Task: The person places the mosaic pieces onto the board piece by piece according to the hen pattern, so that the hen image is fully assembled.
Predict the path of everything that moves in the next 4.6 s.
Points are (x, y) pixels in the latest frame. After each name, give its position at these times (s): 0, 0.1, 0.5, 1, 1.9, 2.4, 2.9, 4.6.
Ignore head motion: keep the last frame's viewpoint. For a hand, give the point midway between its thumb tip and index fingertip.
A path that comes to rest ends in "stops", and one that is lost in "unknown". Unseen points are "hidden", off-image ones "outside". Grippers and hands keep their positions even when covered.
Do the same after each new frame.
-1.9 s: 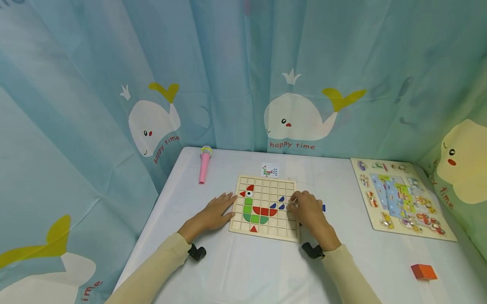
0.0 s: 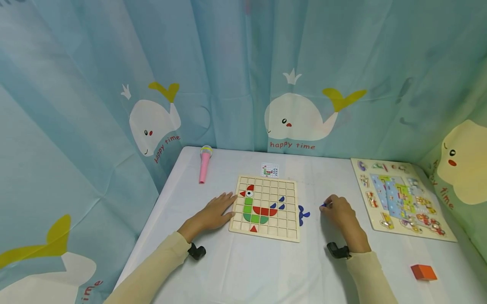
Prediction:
blue semicircle mosaic piece: (326, 204) (324, 204) (321, 206) (295, 210) (284, 213) stops
right hand: (334, 207) (333, 207) (330, 208) (303, 212) (290, 216) (300, 213) (319, 209) (316, 207)

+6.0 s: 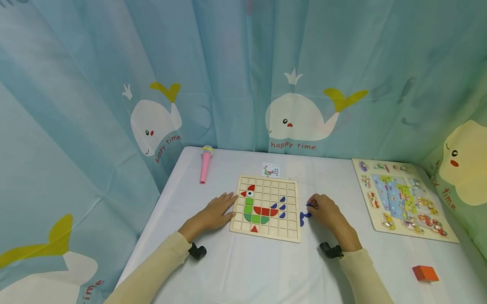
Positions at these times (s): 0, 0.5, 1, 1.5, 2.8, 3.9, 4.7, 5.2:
blue semicircle mosaic piece: (310, 204) (310, 203) (306, 200) (292, 199) stops
blue semicircle mosaic piece: (307, 215) (307, 215) (307, 215) (307, 215) (307, 215) (307, 212) (292, 206) (292, 208)
right hand: (319, 207) (322, 204) (316, 204) (302, 202) (315, 203) (318, 216) (301, 211) (302, 211)

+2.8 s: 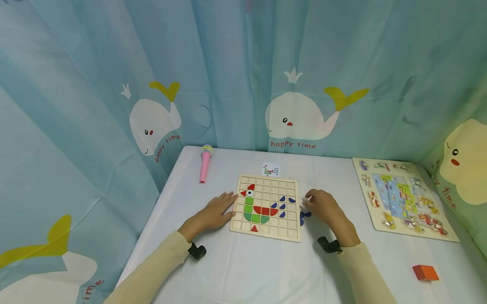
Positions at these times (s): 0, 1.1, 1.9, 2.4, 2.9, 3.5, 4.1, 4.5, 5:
blue semicircle mosaic piece: (307, 215) (307, 212) (292, 205) stops
right hand: (315, 202) (318, 215) (301, 210) (302, 211) (304, 209) (312, 216) (311, 215) (319, 217) (314, 216)

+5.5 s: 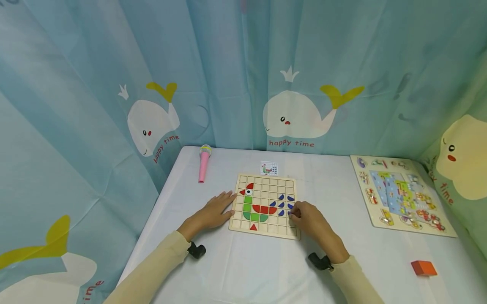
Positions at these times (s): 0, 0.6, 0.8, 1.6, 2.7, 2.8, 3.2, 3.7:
right hand: (300, 216) (301, 217) (302, 216) (310, 220) (317, 224) (316, 223) (304, 224) unknown

